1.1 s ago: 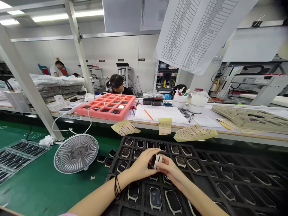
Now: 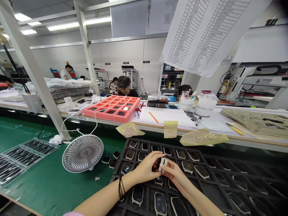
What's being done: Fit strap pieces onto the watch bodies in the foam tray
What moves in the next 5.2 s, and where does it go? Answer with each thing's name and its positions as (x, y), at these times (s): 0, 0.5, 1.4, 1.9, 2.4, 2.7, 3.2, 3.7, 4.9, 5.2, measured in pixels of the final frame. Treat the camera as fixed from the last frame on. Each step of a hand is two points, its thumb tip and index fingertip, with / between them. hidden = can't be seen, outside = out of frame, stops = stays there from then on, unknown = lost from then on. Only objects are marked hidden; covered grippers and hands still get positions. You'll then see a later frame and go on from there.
orange pry tool: (153, 117) (153, 117) (153, 117) (153, 117) (153, 117) (153, 117) (153, 117) (153, 117) (153, 111) (149, 117)
silver smartwatch body: (161, 164) (161, 165) (161, 165) (160, 165) (160, 164) (161, 164) (165, 166) (190, 176) (189, 181) (189, 181)
silver smartwatch body: (165, 165) (165, 165) (165, 164) (165, 165) (165, 164) (165, 165) (176, 173) (221, 186) (214, 193) (213, 193)
left hand: (159, 173)/(167, 157) (159, 174)/(167, 157) (160, 174)/(167, 159) (159, 174)/(167, 159) (160, 173)/(167, 159) (160, 173)/(167, 158) (169, 179)/(175, 163) (204, 197)/(205, 173) (155, 116)/(152, 113) unknown
right hand: (161, 164)/(159, 160) (160, 165)/(158, 160) (161, 165)/(159, 160) (161, 165)/(159, 159) (161, 165)/(159, 159) (161, 165)/(158, 158) (172, 173)/(167, 165) (219, 176)/(208, 174) (217, 185)/(211, 180) (208, 181)/(201, 176)

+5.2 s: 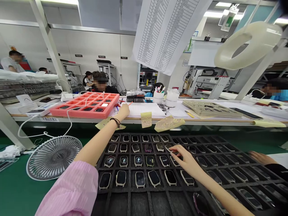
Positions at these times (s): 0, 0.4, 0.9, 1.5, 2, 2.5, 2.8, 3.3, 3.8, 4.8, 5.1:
orange pry tool: (127, 112) (119, 124) (96, 166) (95, 165) (94, 170) (77, 177) (91, 162) (103, 156) (102, 157) (91, 154) (80, 166)
silver smartwatch body: (115, 138) (115, 138) (115, 138) (115, 138) (115, 138) (112, 139) (105, 143) (105, 150) (105, 151) (100, 155) (111, 138)
right hand: (172, 153)/(168, 151) (155, 171)/(147, 158) (154, 162)/(147, 151) (158, 163)/(152, 151) (131, 146)/(127, 144) (110, 140)/(113, 138) (105, 140)/(106, 139) (102, 143)/(102, 147) (101, 145)/(104, 148) (97, 147)/(99, 150) (111, 133)/(112, 134)

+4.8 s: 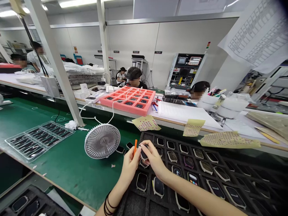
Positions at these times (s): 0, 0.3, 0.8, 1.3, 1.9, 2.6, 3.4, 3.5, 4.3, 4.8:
orange pry tool: (135, 148) (122, 155) (118, 164) (119, 162) (149, 157) (151, 158) (137, 151) (127, 152) (121, 163) (144, 159)
silver smartwatch body: (144, 152) (150, 136) stops
silver smartwatch body: (161, 142) (161, 142) (161, 142) (158, 138) (155, 153) (156, 153) (148, 154) (160, 136) (160, 140) (160, 140)
left hand: (140, 148)/(139, 155) (127, 154)/(122, 163) (121, 163)/(116, 173) (121, 162)/(120, 163) (147, 158)/(148, 170) (150, 159)/(149, 170) (142, 154)/(139, 162) (133, 155)/(129, 165) (123, 163)/(121, 169) (144, 162)/(145, 168)
right hand: (142, 144)/(142, 146) (149, 130)/(149, 132) (157, 136)/(158, 137) (155, 138)/(157, 136) (150, 143)/(151, 149) (152, 143)/(153, 150) (147, 142)/(147, 144) (156, 132)/(156, 134) (168, 142)/(172, 143) (171, 138)/(170, 139)

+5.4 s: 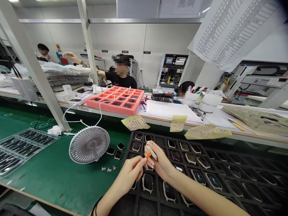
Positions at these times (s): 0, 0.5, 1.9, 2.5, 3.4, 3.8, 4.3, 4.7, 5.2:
orange pry tool: (147, 157) (146, 159) (164, 215) (139, 178) (107, 165) (131, 165) (151, 166) stops
silver smartwatch body: (152, 152) (154, 156) (161, 142) (162, 141) stops
silver smartwatch body: (171, 143) (171, 143) hidden hidden (169, 139) (157, 145) (157, 161) stops
left hand: (146, 159)/(146, 171) (147, 161)/(147, 172) outside/(164, 215) (140, 184)/(138, 187) (109, 167)/(108, 167) (132, 169)/(132, 176) (149, 170)/(151, 182) (149, 168)/(150, 180) (149, 168)/(149, 181)
right hand: (148, 143)/(149, 149) (148, 146)/(149, 155) (162, 140)/(161, 138) (162, 145)/(163, 141) (166, 139)/(167, 135) (157, 140)/(155, 138) (152, 149)/(153, 153) stops

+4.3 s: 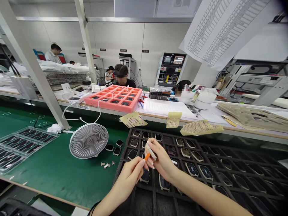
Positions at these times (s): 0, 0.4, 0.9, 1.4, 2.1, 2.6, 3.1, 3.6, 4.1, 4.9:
orange pry tool: (146, 158) (146, 157) (145, 157) (145, 158) (141, 151) (115, 151) (110, 160) (123, 153) (152, 157) (146, 154)
silver smartwatch body: (151, 152) (151, 152) (151, 153) (151, 154) (147, 154) (161, 133) (170, 139) stops
silver smartwatch body: (180, 142) (180, 142) (180, 142) (180, 142) (180, 142) (180, 142) (180, 142) (176, 140) (159, 155) (153, 157)
left hand: (145, 161)/(147, 172) (145, 159)/(145, 170) (144, 159)/(145, 171) (146, 159)/(146, 171) (145, 154)/(141, 164) (123, 151)/(117, 160) (113, 160)/(111, 166) (124, 155)/(125, 159) (151, 159)/(152, 172) (150, 156)/(147, 167)
right hand: (148, 142)/(149, 146) (147, 143)/(149, 146) (147, 143)/(148, 146) (146, 145)/(148, 147) (144, 148)/(143, 148) (159, 132)/(160, 132) (175, 137)/(177, 138) (173, 136)/(175, 138) (154, 144)/(154, 149) (148, 147)/(149, 151)

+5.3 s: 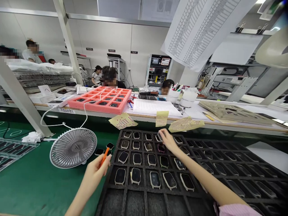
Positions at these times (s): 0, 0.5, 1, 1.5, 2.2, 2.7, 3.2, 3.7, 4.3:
orange pry tool: (104, 157) (100, 169) (138, 158) (149, 159) (141, 156) (109, 159) (99, 171) (96, 171) (96, 169)
silver smartwatch body: (161, 134) (169, 139) stops
silver smartwatch body: (178, 140) (178, 140) (163, 143) (153, 155) (149, 156) (166, 142) (176, 140) (179, 139) (179, 140)
left hand: (113, 158)/(108, 169) (104, 167)/(99, 176) (136, 159)/(136, 169) (147, 161)/(150, 173) (144, 158)/(143, 169) (117, 160)/(110, 170) (101, 170)/(100, 175) (99, 169)/(99, 173) (97, 170)/(99, 173)
right hand: (158, 133)/(159, 135) (174, 136)/(178, 138) (163, 140)/(161, 137) (150, 145)/(150, 148) (144, 146)/(145, 149) (166, 138)/(165, 138) (176, 137)/(174, 137) (177, 137)/(175, 138) (181, 146)/(186, 151)

